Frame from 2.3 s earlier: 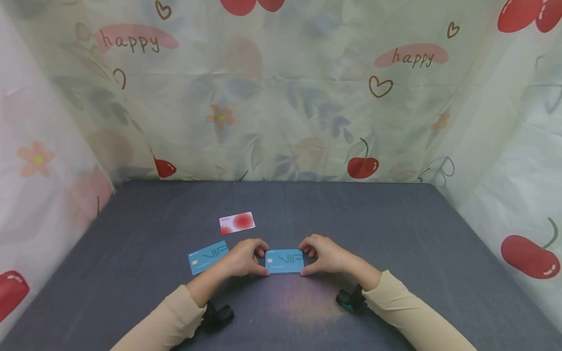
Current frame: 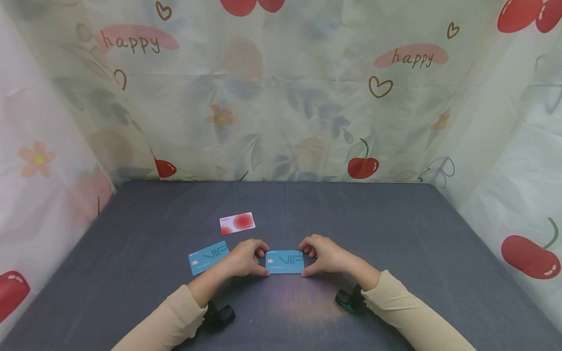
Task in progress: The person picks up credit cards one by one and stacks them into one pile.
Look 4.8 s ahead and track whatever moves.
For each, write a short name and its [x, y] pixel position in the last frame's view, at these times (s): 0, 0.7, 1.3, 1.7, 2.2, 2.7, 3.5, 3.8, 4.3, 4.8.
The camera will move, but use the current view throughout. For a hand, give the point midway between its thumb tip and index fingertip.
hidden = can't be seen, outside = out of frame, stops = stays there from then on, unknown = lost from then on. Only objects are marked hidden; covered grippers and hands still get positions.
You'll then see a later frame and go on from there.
left hand: [270, 259] [270, 259] [270, 259] [267, 255] [263, 251] [254, 244] [230, 226] [223, 225] stops
right hand: [300, 259] [299, 259] [299, 257] [298, 251] [294, 247] [288, 238] [273, 223] [268, 218] [258, 214] [253, 215]

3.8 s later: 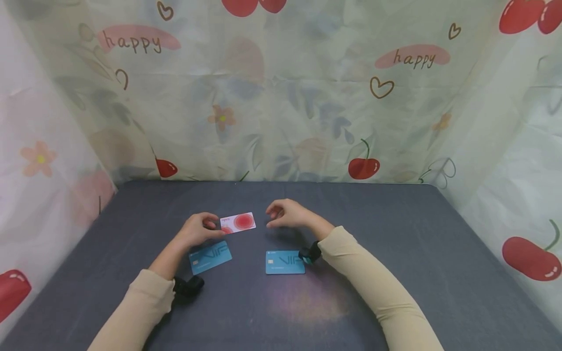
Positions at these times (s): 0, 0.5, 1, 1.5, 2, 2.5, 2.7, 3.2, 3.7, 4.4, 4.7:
white card with red circles: [238, 223] [238, 223] [238, 223] [237, 223] [237, 223] [238, 222] [238, 222] [238, 219] [242, 216] stops
left hand: [224, 225] [222, 225] [224, 224] [225, 224] [225, 224] [225, 223] [226, 223] [227, 220] [230, 216] stops
right hand: [269, 218] [259, 214] [254, 215] [253, 217] [253, 218] [254, 218] [254, 218] [254, 215] [258, 213] stops

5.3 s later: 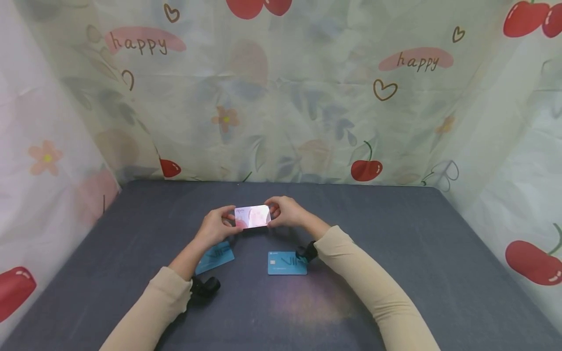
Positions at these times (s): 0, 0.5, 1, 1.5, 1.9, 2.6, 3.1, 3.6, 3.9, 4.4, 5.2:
white card with red circles: [253, 216] [256, 218] [261, 221] [265, 223] [269, 225] [274, 228] [275, 230] [278, 233] [279, 236] [281, 238] [282, 242]
left hand: [239, 215] [243, 216] [247, 219] [251, 222] [255, 224] [259, 226] [261, 229] [262, 231] [264, 233] [265, 235] [267, 239]
right hand: [267, 214] [271, 215] [276, 217] [280, 220] [284, 222] [288, 225] [290, 227] [292, 231] [293, 233] [295, 235] [297, 239]

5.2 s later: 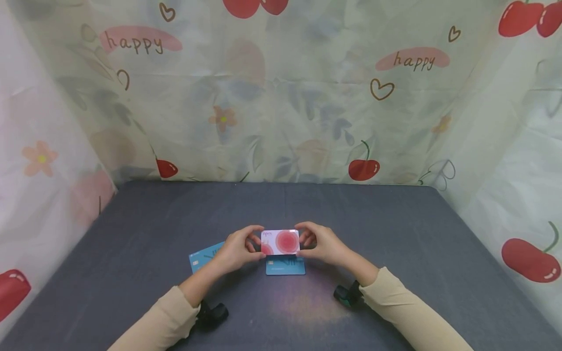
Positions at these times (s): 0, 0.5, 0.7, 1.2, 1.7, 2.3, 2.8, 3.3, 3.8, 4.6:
white card with red circles: [280, 242] [281, 246] [282, 247] [282, 249] [283, 253] [284, 257] [285, 260] stops
left hand: [265, 240] [266, 243] [266, 244] [267, 246] [268, 250] [269, 254] [270, 256] stops
right hand: [295, 239] [296, 242] [296, 244] [297, 247] [297, 250] [298, 255] [300, 257] stops

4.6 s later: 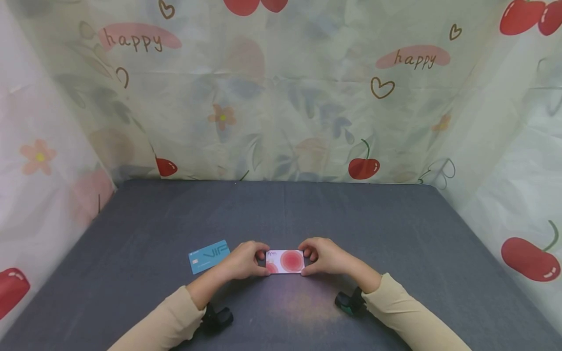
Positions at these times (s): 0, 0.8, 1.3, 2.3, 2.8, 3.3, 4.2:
left hand: [271, 259] [271, 258] [268, 254] [249, 243] [237, 241] [218, 243] [197, 258]
right hand: [300, 259] [299, 259] [299, 257] [282, 246] [262, 243] [243, 242] [227, 247]

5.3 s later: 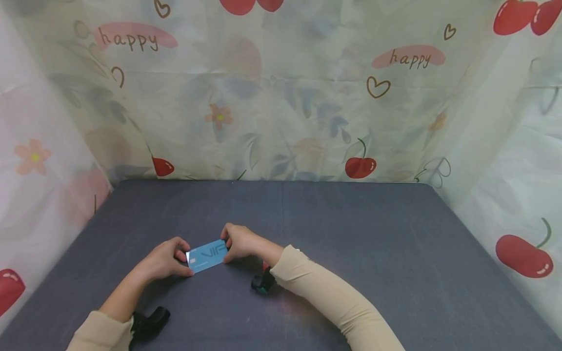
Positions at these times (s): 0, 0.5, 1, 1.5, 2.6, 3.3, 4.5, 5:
blue VIP card: [207, 256] [207, 256] [212, 250] [218, 245] [229, 237] [238, 236] [251, 233] [259, 232]
left hand: [194, 259] [195, 258] [200, 253] [205, 245] [217, 234] [226, 234] [239, 232] [246, 232]
right hand: [225, 247] [226, 248] [229, 245] [235, 241] [247, 233] [257, 232] [271, 230] [278, 231]

